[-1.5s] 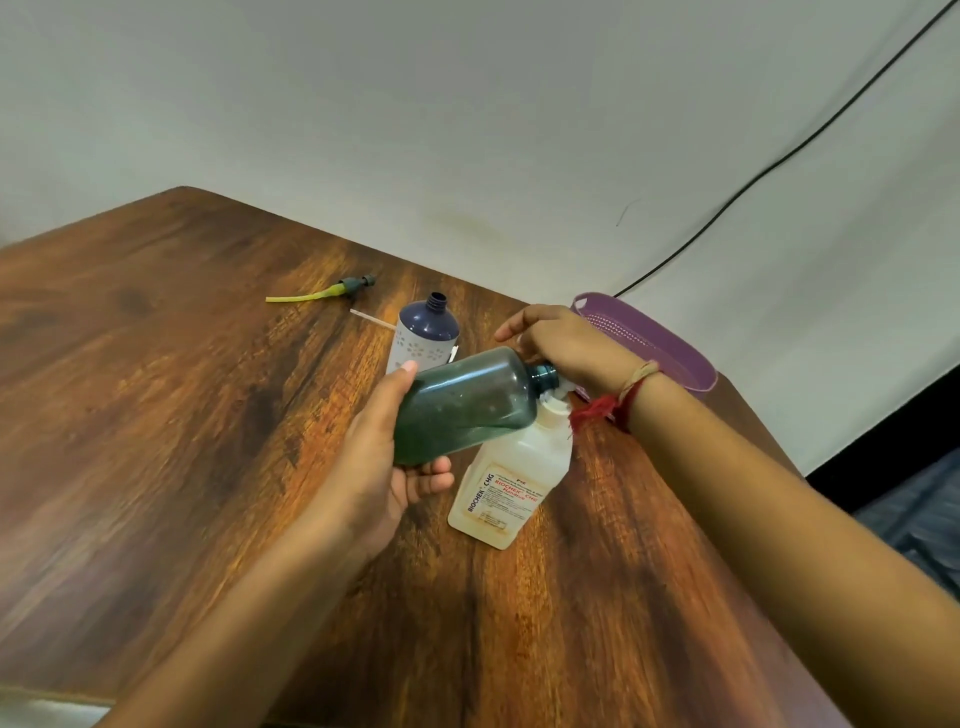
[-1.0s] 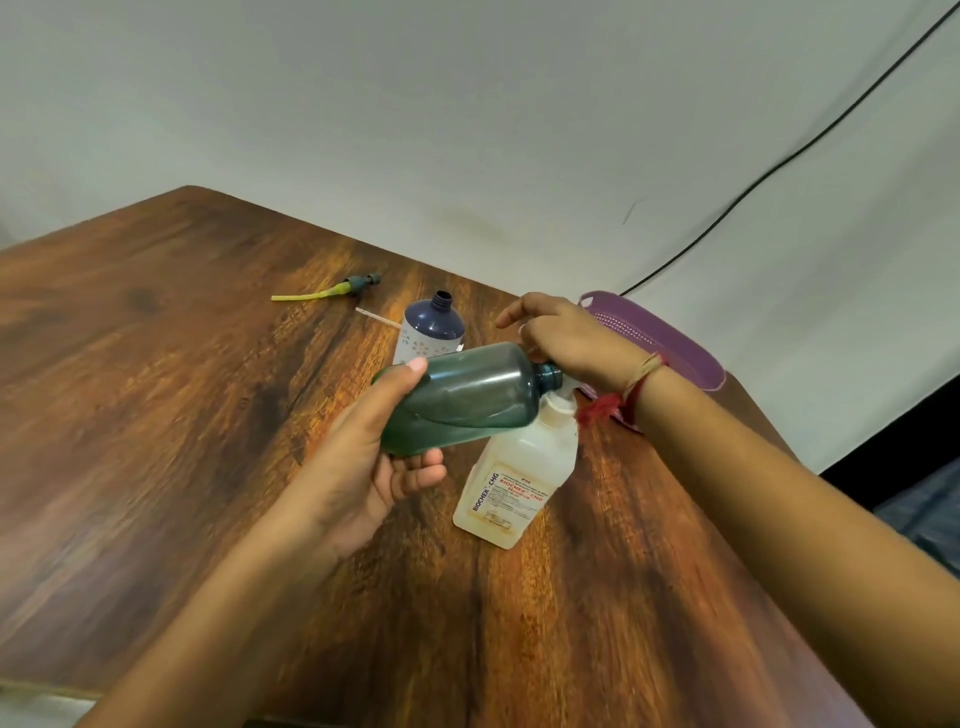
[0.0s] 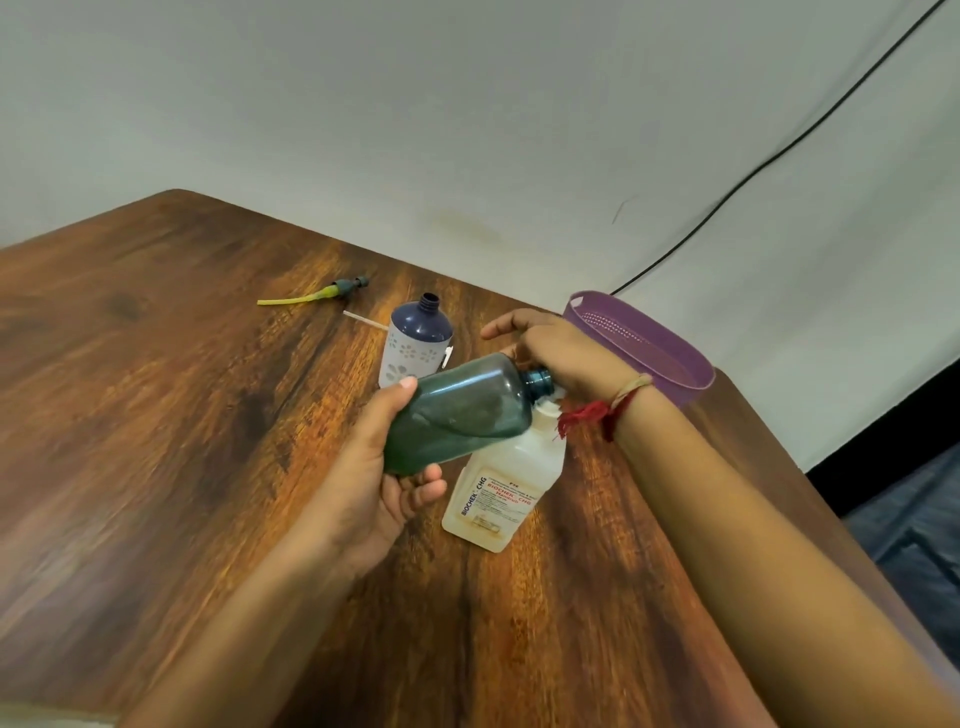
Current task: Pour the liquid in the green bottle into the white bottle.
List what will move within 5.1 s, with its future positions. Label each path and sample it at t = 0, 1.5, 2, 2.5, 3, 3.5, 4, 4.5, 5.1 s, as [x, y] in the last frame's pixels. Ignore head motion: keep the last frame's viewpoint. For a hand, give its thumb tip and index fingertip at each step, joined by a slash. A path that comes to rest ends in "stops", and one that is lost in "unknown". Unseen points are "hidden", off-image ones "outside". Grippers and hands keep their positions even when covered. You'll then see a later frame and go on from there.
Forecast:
green translucent bottle: [461, 411] [456, 411] [453, 403] [460, 390] [450, 406] [454, 414] stops
left hand: [420, 377]/[449, 393] [421, 374]/[437, 384] [421, 371]/[437, 381] [428, 356]/[440, 368] [417, 371]/[440, 387] [419, 381]/[440, 398] [422, 382]/[447, 400] [425, 385]/[450, 405] [421, 389]/[457, 407]
right hand: [518, 352]/[485, 342] [520, 356]/[482, 331] [515, 345]/[484, 329] [503, 312]/[492, 300] [502, 332]/[480, 328] [504, 348]/[479, 349] [496, 346]/[474, 355] [507, 350]/[476, 351] [511, 335]/[482, 344]

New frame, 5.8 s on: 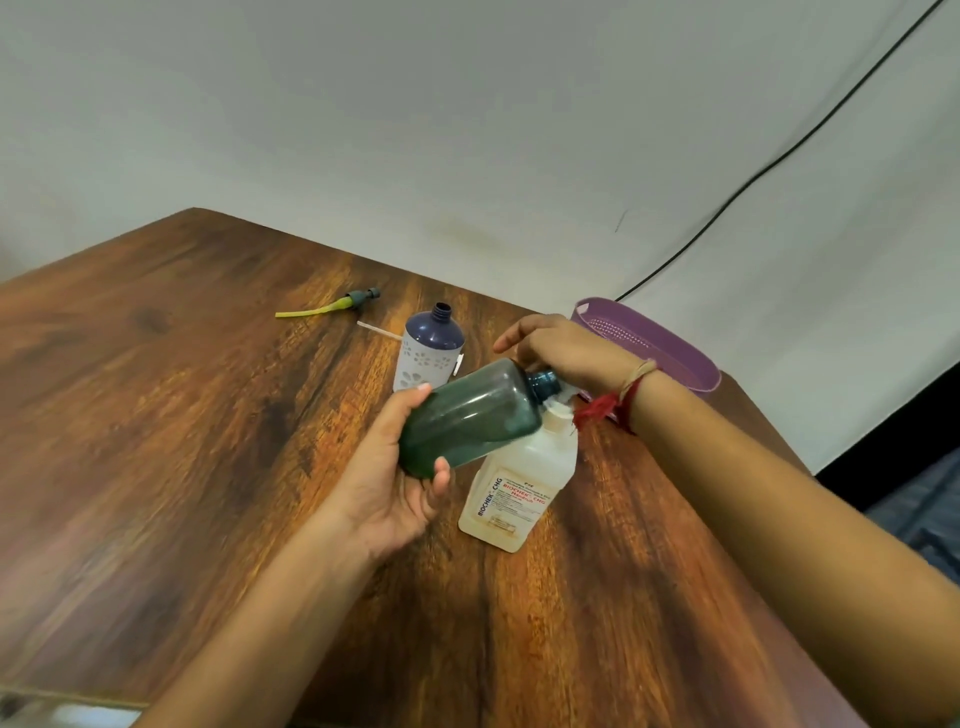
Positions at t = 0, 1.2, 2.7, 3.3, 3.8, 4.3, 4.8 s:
left hand: [443, 392]/[472, 411] [448, 393]/[475, 412] [446, 390]/[470, 409] [450, 385]/[477, 406] [451, 384]/[477, 403] [451, 380]/[481, 401] [458, 379]/[482, 399]
right hand: [523, 346]/[496, 355] [527, 354]/[488, 343] [524, 355]/[496, 330] [523, 352]/[492, 333] [514, 316]/[498, 316] [577, 326]/[552, 327] [594, 336]/[541, 394]

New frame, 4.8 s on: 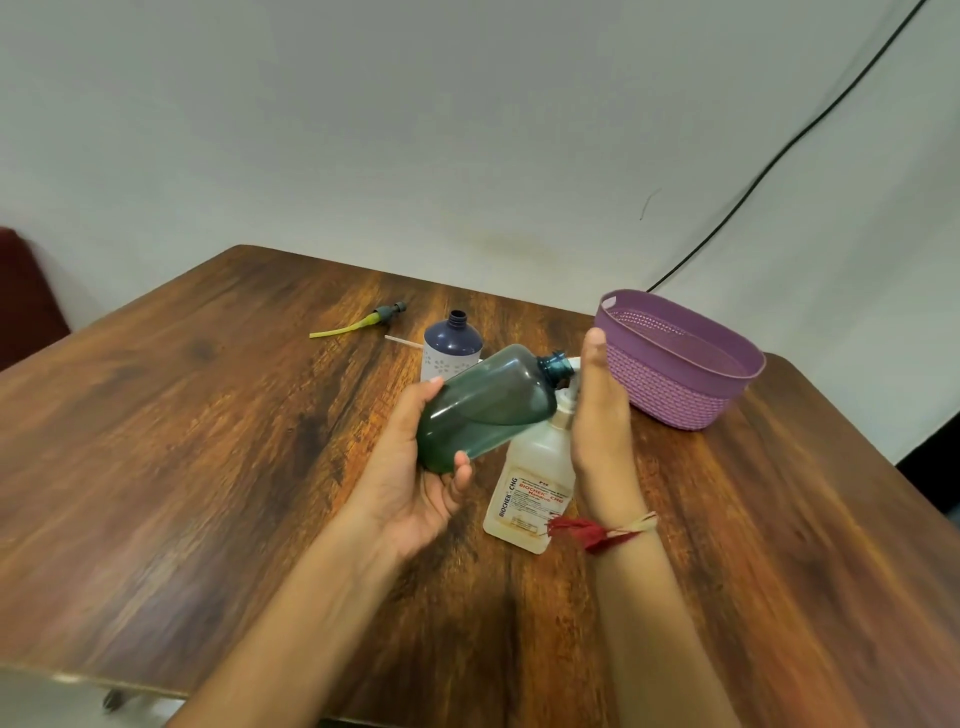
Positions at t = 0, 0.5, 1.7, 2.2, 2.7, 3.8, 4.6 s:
left hand: [456, 382]/[488, 400] [462, 381]/[494, 399] [460, 384]/[489, 405] [465, 373]/[472, 380] [461, 374]/[460, 370] [482, 368]/[464, 369] [462, 366]/[461, 363]
right hand: [592, 329]/[547, 391] [575, 330]/[537, 364] [572, 354]/[570, 313] [576, 342]/[540, 320] [583, 327]/[528, 340] [578, 355]/[576, 327] [563, 330]/[548, 333]

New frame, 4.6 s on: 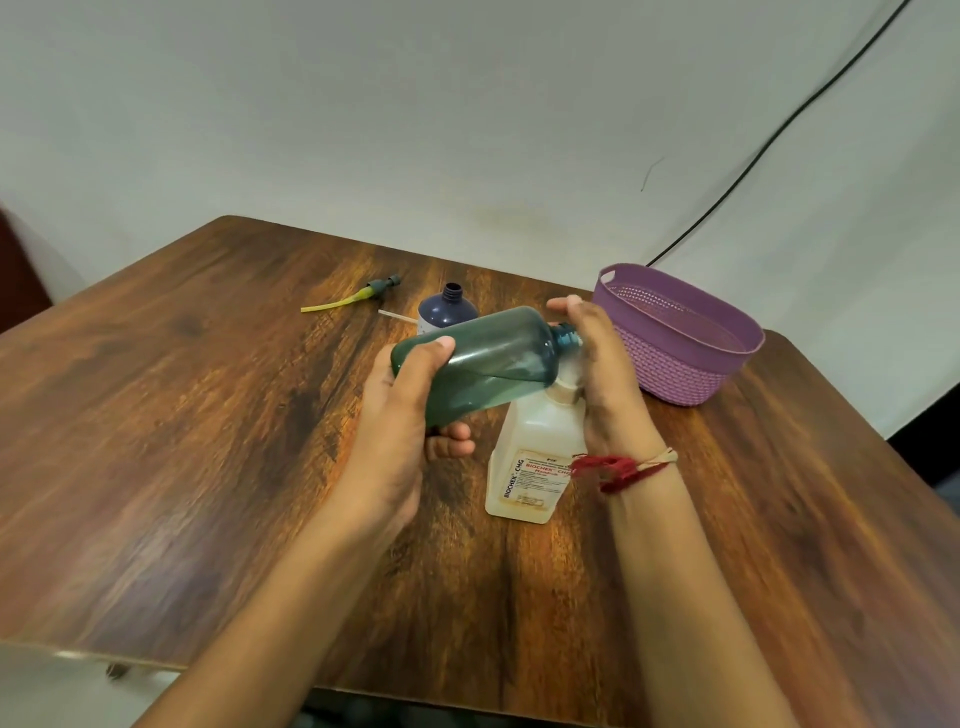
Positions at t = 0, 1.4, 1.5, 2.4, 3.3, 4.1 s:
green translucent bottle: [478, 365] [488, 376] [490, 379] [486, 385] [487, 390] [493, 392]
left hand: [453, 338]/[453, 336] [454, 350]/[483, 373] [453, 353]/[483, 374] [450, 361]/[482, 383] [453, 366]/[485, 384] [459, 371]/[491, 392]
right hand: [560, 302]/[543, 305] [556, 297]/[548, 291] [559, 318]/[558, 284] [556, 323]/[550, 294] [564, 323]/[561, 280] [561, 322]/[554, 287]

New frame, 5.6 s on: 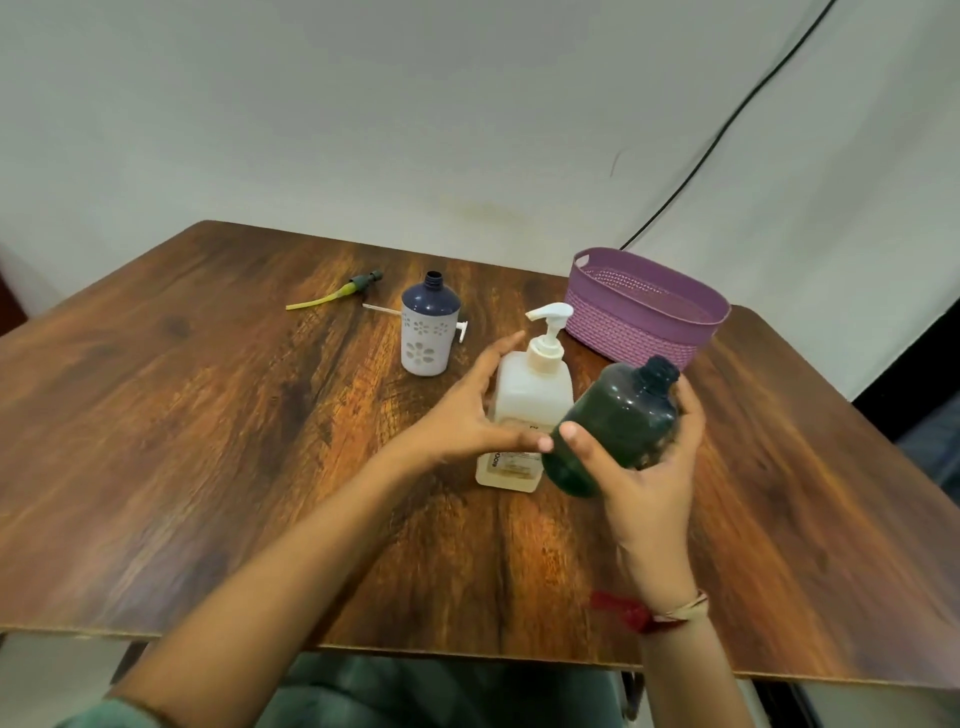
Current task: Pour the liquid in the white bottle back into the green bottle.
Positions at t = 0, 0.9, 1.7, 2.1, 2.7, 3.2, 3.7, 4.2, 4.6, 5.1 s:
green translucent bottle: [612, 428] [540, 437] [527, 424] [527, 420] stops
white pump bottle with label: [526, 414] [435, 420] [446, 422] stops
left hand: [553, 438]/[528, 338] [405, 374]/[401, 324] [485, 304]/[475, 341] [482, 300]/[490, 341] [476, 297]/[486, 338] [483, 298]/[488, 329] [474, 301]/[480, 323] [472, 304]/[467, 316] [475, 300]/[468, 321] [479, 306]/[474, 325]
right hand: [552, 432]/[662, 362] [492, 458]/[565, 391] [498, 432]/[537, 368] [502, 425]/[528, 357] [504, 419]/[524, 350] [506, 417]/[522, 345] [503, 420]/[517, 347] [507, 424]/[518, 350] stops

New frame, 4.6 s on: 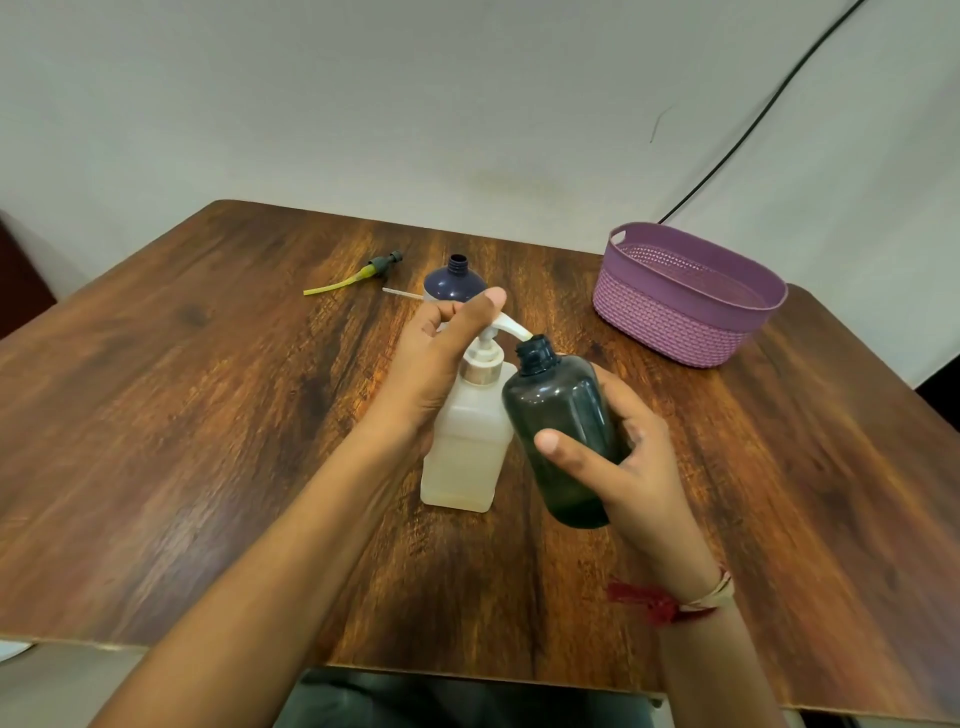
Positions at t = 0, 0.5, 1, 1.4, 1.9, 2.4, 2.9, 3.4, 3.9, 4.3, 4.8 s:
left hand: [504, 296]/[495, 317] [509, 302]/[501, 320] [506, 296]/[506, 317] [523, 305]/[499, 326] [507, 302]/[500, 326] [519, 302]/[502, 325] [521, 296]/[502, 314] [522, 307]/[501, 321] [524, 306]/[498, 320] [516, 304]/[496, 320] [504, 300]/[497, 324]
right hand: [546, 440]/[551, 356] [549, 437]/[550, 356] [555, 438]/[548, 364] [552, 444]/[538, 382] [557, 446]/[537, 392] [562, 433]/[540, 383] [566, 432]/[542, 382] [557, 440]/[533, 390] [558, 432]/[536, 384] [553, 423]/[531, 379] [553, 423]/[531, 379]

